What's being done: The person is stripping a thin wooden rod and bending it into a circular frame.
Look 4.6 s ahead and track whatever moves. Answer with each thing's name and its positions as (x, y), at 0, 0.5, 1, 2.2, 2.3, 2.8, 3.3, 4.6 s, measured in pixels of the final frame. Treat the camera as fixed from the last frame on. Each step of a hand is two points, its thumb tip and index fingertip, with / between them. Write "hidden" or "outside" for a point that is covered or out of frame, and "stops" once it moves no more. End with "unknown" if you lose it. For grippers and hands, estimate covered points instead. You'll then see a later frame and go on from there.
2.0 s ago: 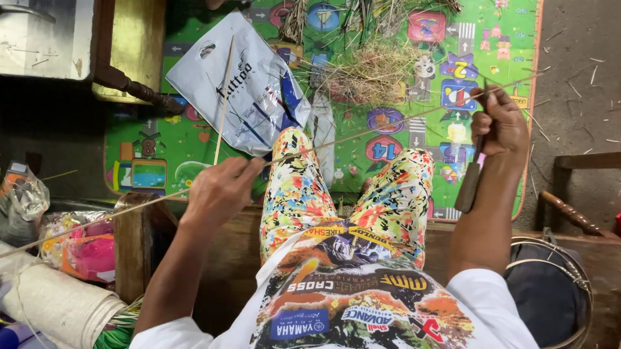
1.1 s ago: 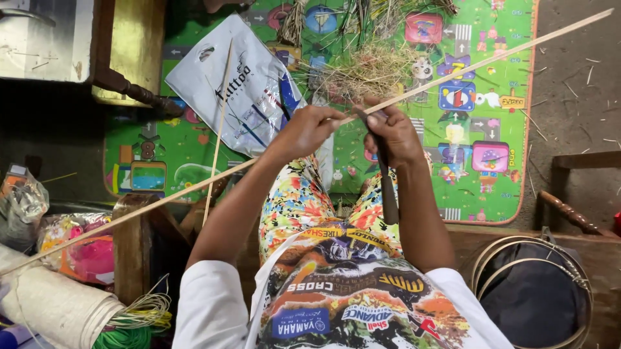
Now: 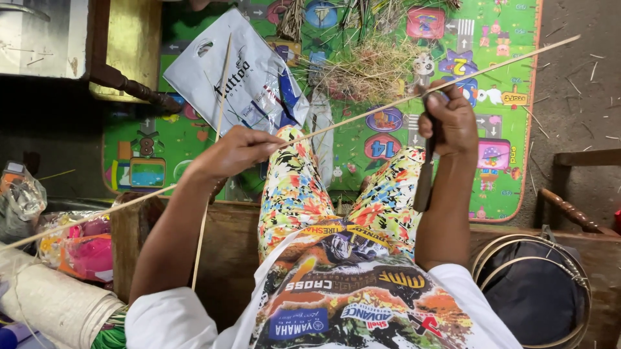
long thin wooden strip: (294, 141) (240, 155) (246, 140) (312, 124) (300, 128) (240, 139) (254, 141) (238, 155)
dark-handled knife: (428, 155) (468, 155) (444, 150) (432, 154) (441, 153) (492, 158) (384, 164) (461, 156)
left hand: (274, 147)/(284, 146) (220, 163)/(235, 160) (221, 142)/(234, 145) (306, 123)/(307, 130) (291, 127)/(294, 134) (232, 141)/(235, 149) (332, 115)/(331, 118) (226, 158)/(233, 166)
right hand: (430, 101)/(437, 86) (479, 89)/(483, 82) (457, 87)/(456, 74) (434, 94)/(441, 82) (445, 93)/(453, 80) (506, 96)/(514, 85) (368, 105)/(366, 94) (471, 93)/(474, 82)

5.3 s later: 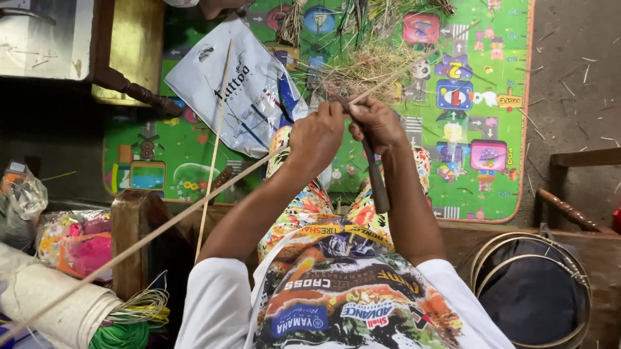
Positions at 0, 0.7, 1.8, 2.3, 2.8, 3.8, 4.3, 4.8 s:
long thin wooden strip: (257, 165) (270, 157) (279, 141) (258, 157) (269, 157) (240, 171) (250, 176) (246, 178)
dark-handled knife: (371, 160) (439, 149) (419, 152) (386, 160) (435, 150) (433, 149) (381, 170) (427, 158)
left hand: (330, 119)/(332, 117) (280, 155)/(281, 156) (286, 138)/(287, 139) (339, 117)/(330, 125) (286, 149)/(286, 154) (275, 158)/(280, 160) (337, 131)/(338, 132) (314, 148)/(315, 148)
right hand: (351, 108)/(349, 97) (443, 89)/(443, 83) (424, 91)/(426, 77) (373, 105)/(375, 91) (440, 87)/(440, 78) (447, 86)/(448, 80) (363, 125)/(368, 113) (427, 94)/(427, 87)

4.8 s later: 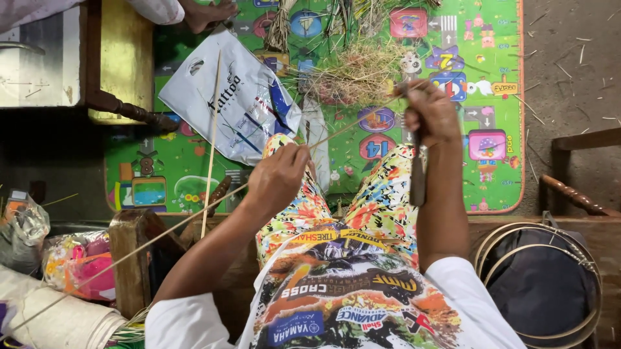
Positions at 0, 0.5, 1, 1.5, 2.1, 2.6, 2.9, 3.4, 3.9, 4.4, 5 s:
long thin wooden strip: (238, 190) (220, 194) (230, 201) (243, 194) (227, 205) (244, 197) (240, 203) (222, 214) (245, 199) (220, 214) (247, 196)
dark-handled knife: (418, 155) (436, 152) (384, 169) (390, 165) (440, 142) (378, 173) (413, 160) (406, 171) (386, 175) (429, 158) (372, 179)
left hand: (302, 155)/(303, 155) (283, 161)/(285, 159) (321, 144)/(324, 144) (315, 150)/(320, 150) (286, 164)/(293, 161) (322, 147)/(317, 151) (315, 160)/(312, 164) (300, 152)/(302, 160) (312, 153)/(317, 160) (296, 166)/(303, 170) (333, 141)/(330, 143)
right hand: (412, 91)/(413, 85) (432, 80)/(429, 70) (363, 116)/(360, 106) (369, 118)/(370, 105) (447, 71)/(448, 66) (357, 124)/(354, 115) (403, 96)/(402, 89) (386, 113)/(384, 94) (363, 130)/(363, 114) (418, 99)/(423, 83) (346, 136)/(344, 121)

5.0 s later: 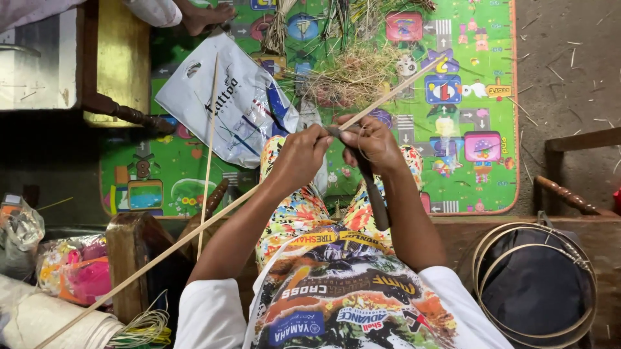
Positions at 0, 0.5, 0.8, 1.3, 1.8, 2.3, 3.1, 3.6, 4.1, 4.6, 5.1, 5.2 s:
long thin wooden strip: (244, 197) (234, 208) (229, 204) (244, 202) (228, 210) (252, 197) (227, 207) (236, 204) (255, 197) (237, 204) (247, 202) (251, 203)
dark-handled knife: (369, 179) (419, 155) (432, 150) (404, 164) (456, 150) (382, 175) (456, 155) (415, 163) (394, 178) (440, 167) (394, 182) (380, 185)
left hand: (330, 141)/(327, 143) (311, 160)/(315, 164) (304, 159)/(301, 160) (326, 152)/(321, 156) (298, 166)/(292, 168) (321, 152)/(324, 148) (294, 167)/(294, 170) (327, 156)/(325, 151) (348, 141)/(346, 149) (323, 151)/(322, 155) (337, 148)/(337, 149) (339, 144)/(339, 144)
right hand: (343, 137)/(340, 121) (413, 96)/(412, 81) (434, 89)/(436, 69) (393, 109)/(390, 99) (472, 83)/(472, 76) (363, 126)/(362, 114) (473, 88)/(474, 78) (417, 104)/(417, 101) (380, 125)/(381, 115) (458, 103)/(459, 94) (384, 124)/(381, 113) (363, 136)/(364, 120)

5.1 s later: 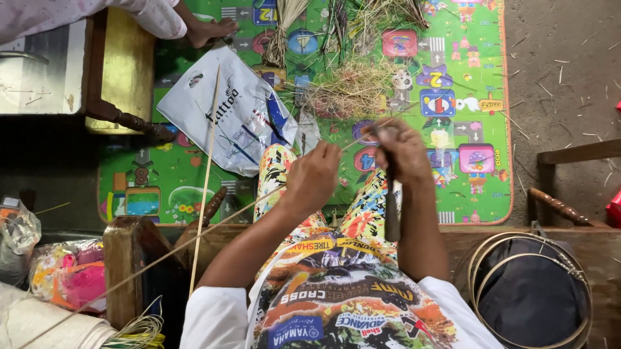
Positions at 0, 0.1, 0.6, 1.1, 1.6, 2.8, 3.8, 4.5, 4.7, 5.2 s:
long thin wooden strip: (247, 207) (251, 209) (242, 213) (247, 208) (267, 185) (228, 200) (269, 180) (215, 159) (225, 99) (263, 16)
dark-handled knife: (391, 189) (378, 192) (414, 175) (389, 190) (423, 169) (459, 163) (411, 178) (478, 176) (447, 181) (419, 182)
left hand: (336, 155)/(336, 156) (339, 152)/(338, 152) (327, 165)/(335, 159) (330, 160)/(331, 160) (309, 171)/(306, 180) (274, 180)/(273, 182) (321, 153)/(327, 161) (254, 148)/(248, 163) (271, 68)/(267, 87) (286, 25)/(284, 45)
right hand: (381, 134)/(379, 123) (361, 144)/(362, 129) (417, 117)/(417, 107) (376, 135)/(375, 122) (430, 107)/(424, 106) (474, 108)/(473, 103) (401, 128)/(406, 115) (495, 120)/(496, 122) (460, 125)/(460, 126) (429, 133)/(427, 125)

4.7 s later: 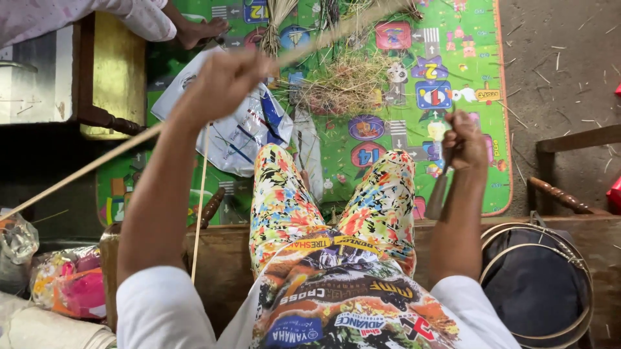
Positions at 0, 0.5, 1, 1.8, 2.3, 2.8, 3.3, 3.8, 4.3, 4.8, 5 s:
long thin wooden strip: (213, 99) (247, 13) (369, 102) (379, 106) (378, 117) (365, 129) (324, 148) (293, 173) (263, 185) (270, 141) (260, 174)
dark-handled knife: (443, 173) (416, 175) (363, 164) (362, 182) (397, 165) (428, 154) (372, 179) (424, 160) (471, 146) (425, 170) (367, 170)
left hand: (259, 66)/(256, 85) (271, 20)/(271, 41) (323, 117)/(327, 117) (324, 145)/(327, 144) (299, 170)/(298, 173) (253, 188)/(253, 186) (329, 144)/(328, 149) (279, 182)/(284, 176) (215, 211)/(221, 202) (257, 159)/(264, 145) (305, 150)/(315, 143)
right hand: (455, 116)/(455, 117) (424, 125)/(422, 117) (363, 107)/(365, 105) (342, 137)/(343, 126) (388, 110)/(389, 106) (428, 97)/(428, 93) (354, 131)/(355, 121) (427, 104)/(425, 96) (480, 84)/(478, 79) (419, 104)/(418, 95) (355, 113)/(353, 107)

